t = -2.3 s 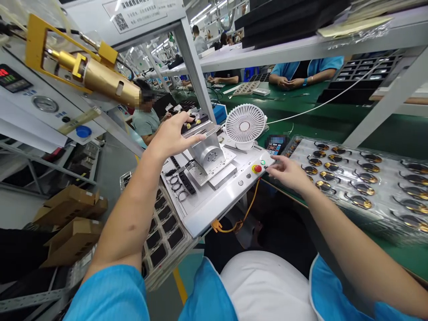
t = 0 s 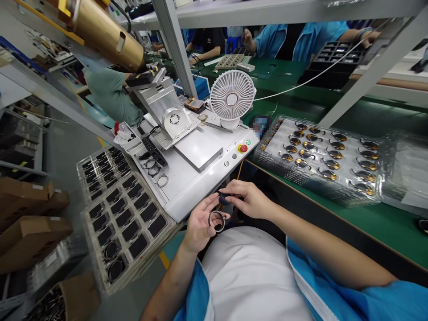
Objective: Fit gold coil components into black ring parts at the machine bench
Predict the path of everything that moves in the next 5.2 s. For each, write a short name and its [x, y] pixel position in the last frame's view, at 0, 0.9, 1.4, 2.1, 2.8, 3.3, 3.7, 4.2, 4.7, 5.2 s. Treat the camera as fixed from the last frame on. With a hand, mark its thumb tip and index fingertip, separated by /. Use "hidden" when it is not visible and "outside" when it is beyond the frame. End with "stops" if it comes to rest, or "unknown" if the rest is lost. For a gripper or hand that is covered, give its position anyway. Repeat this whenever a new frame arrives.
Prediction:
black ring with silver rim: [216, 221] [212, 214] [222, 222] [232, 222] [217, 211] [218, 211] [218, 209] [208, 198] [210, 200] [214, 200]
black disc with gold coil: [224, 198] [213, 190] [208, 193] [230, 192] [221, 208] [219, 211] [218, 209] [209, 198] [210, 200] [214, 200]
left hand: [214, 231]/[217, 196] [211, 222]/[212, 195] [230, 230]/[208, 198] [238, 234]/[234, 202] [224, 224]/[211, 201] [224, 223]/[210, 202] [223, 220]/[209, 203] [211, 204]/[201, 192] [220, 207]/[202, 188] [222, 206]/[207, 189]
right hand: [226, 198]/[218, 196] [221, 150]/[224, 150] [215, 183]/[220, 181] [225, 200]/[228, 196] [215, 213]/[226, 204] [216, 213]/[224, 203] [212, 213]/[224, 209] [203, 194]/[214, 189] [214, 160]/[225, 164] [209, 200]/[223, 201]

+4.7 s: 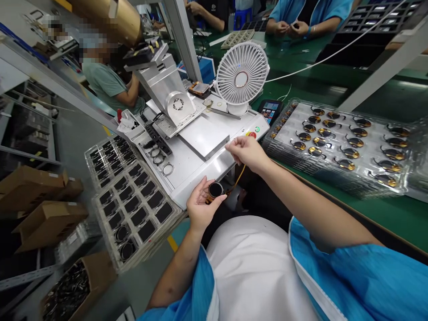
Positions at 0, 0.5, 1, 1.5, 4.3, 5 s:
black ring with silver rim: [215, 189] [219, 189] [222, 189] [416, 201] hidden hidden
black disc with gold coil: [215, 189] [219, 189] [222, 189] [416, 201] hidden hidden
left hand: [225, 196]/[207, 176] [228, 195]/[212, 177] [229, 195]/[215, 178] [240, 196]/[230, 177] [238, 199]/[234, 189] [132, 233]/[127, 230]
right hand: [219, 147]/[231, 152] [215, 189]/[229, 190] [219, 189]/[229, 188] [411, 199]/[399, 196] unknown

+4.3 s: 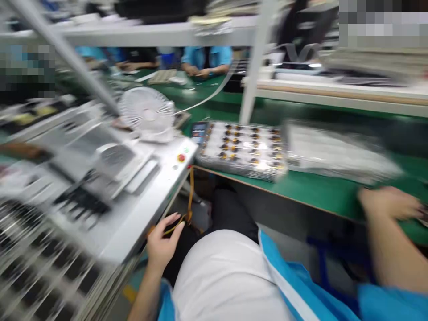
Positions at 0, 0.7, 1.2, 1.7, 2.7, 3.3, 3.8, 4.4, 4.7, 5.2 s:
black ring with silver rim: hidden [74, 107] [92, 109] [73, 89] [148, 174] [183, 214] [179, 218] [173, 235] [171, 236] [178, 242]
black disc with gold coil: hidden hidden hidden hidden hidden hidden [219, 153] [185, 208] [166, 206] [166, 214]
black ring with silver rim: hidden outside [4, 274] [6, 118] hidden hidden hidden hidden hidden hidden
left hand: [182, 225]/[177, 216] outside [7, 293]/[17, 284] [15, 125]/[29, 127] [90, 209]/[70, 187] [177, 220]/[177, 205] [177, 220]/[175, 208] [157, 247]/[178, 212] [156, 255]/[165, 210] [163, 262]/[167, 214]

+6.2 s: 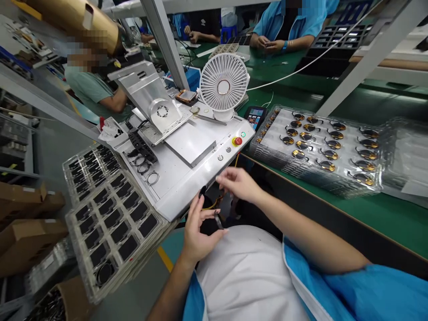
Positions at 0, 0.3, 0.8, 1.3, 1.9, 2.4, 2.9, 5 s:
black ring with silver rim: [219, 222] [236, 218] [230, 215] [215, 204] [216, 209] [216, 209] [205, 197] hidden
black disc with gold coil: [203, 192] [229, 182] [229, 186] [221, 203] [217, 209] [216, 209] [205, 197] hidden
left hand: [225, 230]/[203, 196] [240, 228]/[232, 195] [234, 226]/[233, 198] [219, 217]/[208, 194] [222, 222]/[207, 200] [221, 221]/[207, 201] [210, 207]/[197, 192] [221, 211]/[219, 199]
right hand: [214, 174]/[220, 176] [226, 184]/[227, 188] [225, 190]/[227, 190] [216, 205]/[227, 201] [215, 212]/[222, 200] [207, 214]/[221, 208] [199, 198]/[210, 192] unknown

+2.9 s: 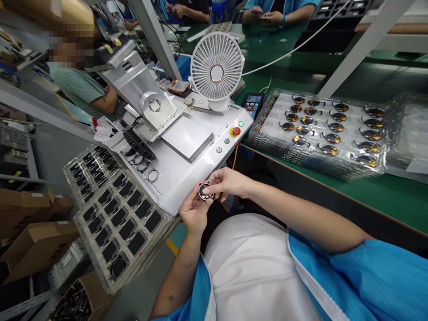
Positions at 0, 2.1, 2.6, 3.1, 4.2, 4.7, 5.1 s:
black ring with silver rim: [118, 267] [118, 267] [119, 269] [118, 239] [135, 67] [139, 64] [142, 62]
left hand: [211, 200]/[197, 187] [223, 204]/[220, 192] [135, 264]/[125, 263] [118, 260]/[120, 252] [158, 88]/[136, 61] [137, 108]/[117, 77] [163, 230]/[151, 216]

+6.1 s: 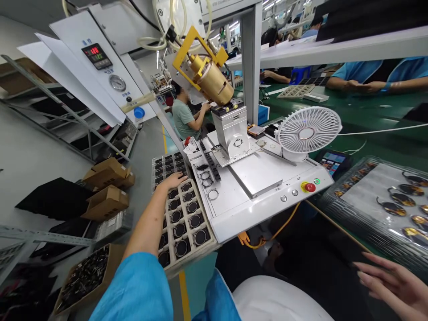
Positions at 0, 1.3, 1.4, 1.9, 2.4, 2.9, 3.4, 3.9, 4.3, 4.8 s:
black ring with silver rim: hidden [266, 251] [267, 251] [305, 272] [278, 259] [271, 264] [300, 285] [289, 276] [276, 253] [274, 256]
black disc with gold coil: hidden hidden [386, 193] [315, 236] [289, 233] [264, 227] [297, 238] [296, 243] [287, 257] [279, 258]
left hand: [187, 176]/[185, 172] [274, 258]/[265, 238] [276, 259]/[267, 240] [319, 300]/[304, 241] [284, 271]/[280, 235] [283, 284]/[265, 231] [309, 308]/[299, 247] [294, 296]/[294, 253] [282, 274]/[271, 237] [279, 277]/[267, 241]

